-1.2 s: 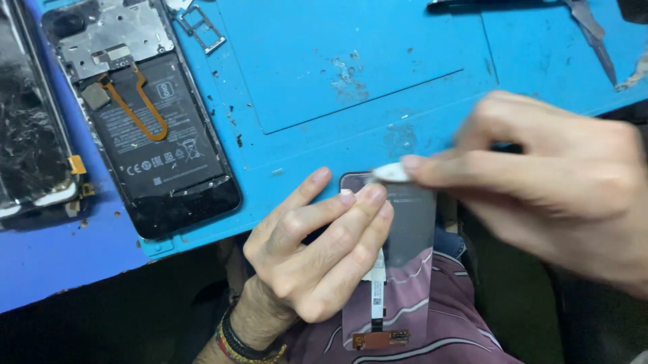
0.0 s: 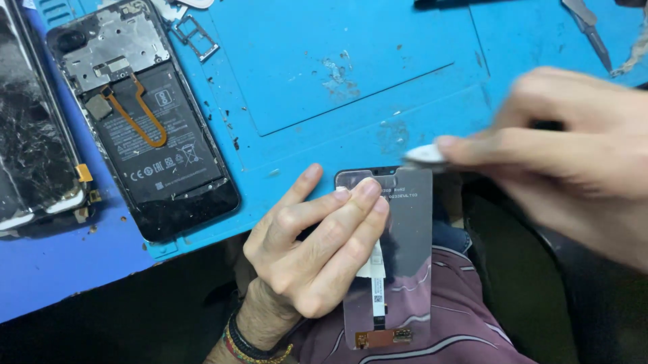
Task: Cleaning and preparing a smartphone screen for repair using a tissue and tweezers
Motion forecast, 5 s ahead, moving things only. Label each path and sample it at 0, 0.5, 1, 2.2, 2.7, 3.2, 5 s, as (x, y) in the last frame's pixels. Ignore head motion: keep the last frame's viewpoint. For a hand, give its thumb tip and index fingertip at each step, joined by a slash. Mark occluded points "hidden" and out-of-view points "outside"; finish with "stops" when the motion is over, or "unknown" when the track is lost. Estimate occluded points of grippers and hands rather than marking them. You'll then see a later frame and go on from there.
replacement phone screen with reflective back: (385, 258) (417, 250) (389, 178) (407, 213) (397, 215) (381, 147) (364, 82)
small white cleaning brush: (429, 155) (496, 78) outside outside outside outside hidden
black tweezers: (461, 2) (461, 2) (461, 2) outside outside hidden hidden
metal scalpel: (577, 12) (577, 12) (577, 12) (577, 12) outside (579, 62) (529, 99)
left hand: (379, 207)/(383, 201) (381, 178)/(389, 171) (333, 107)/(345, 111) (404, 219)/(402, 201) (413, 225)/(425, 193) (420, 163)/(432, 139) (423, 174)/(441, 147)

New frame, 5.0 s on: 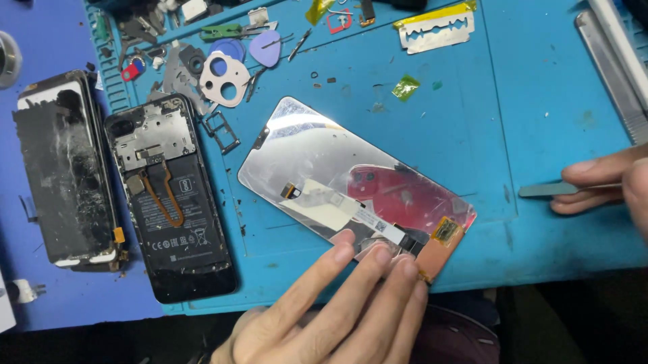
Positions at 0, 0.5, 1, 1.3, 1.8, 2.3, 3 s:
replacement phone screen with reflective back: (354, 192) (345, 163) (339, 181) (336, 185) (334, 190) (353, 188) (347, 186)
metal scalpel: (582, 187) (590, 195) (601, 205) (587, 211) (568, 219) (554, 198) (532, 197)
left hand: (391, 307)/(418, 282) (430, 264)/(424, 224) (420, 244)/(430, 218) (414, 262)/(422, 215) (430, 263)/(439, 211) (445, 239)/(455, 217) (441, 236)/(444, 219)

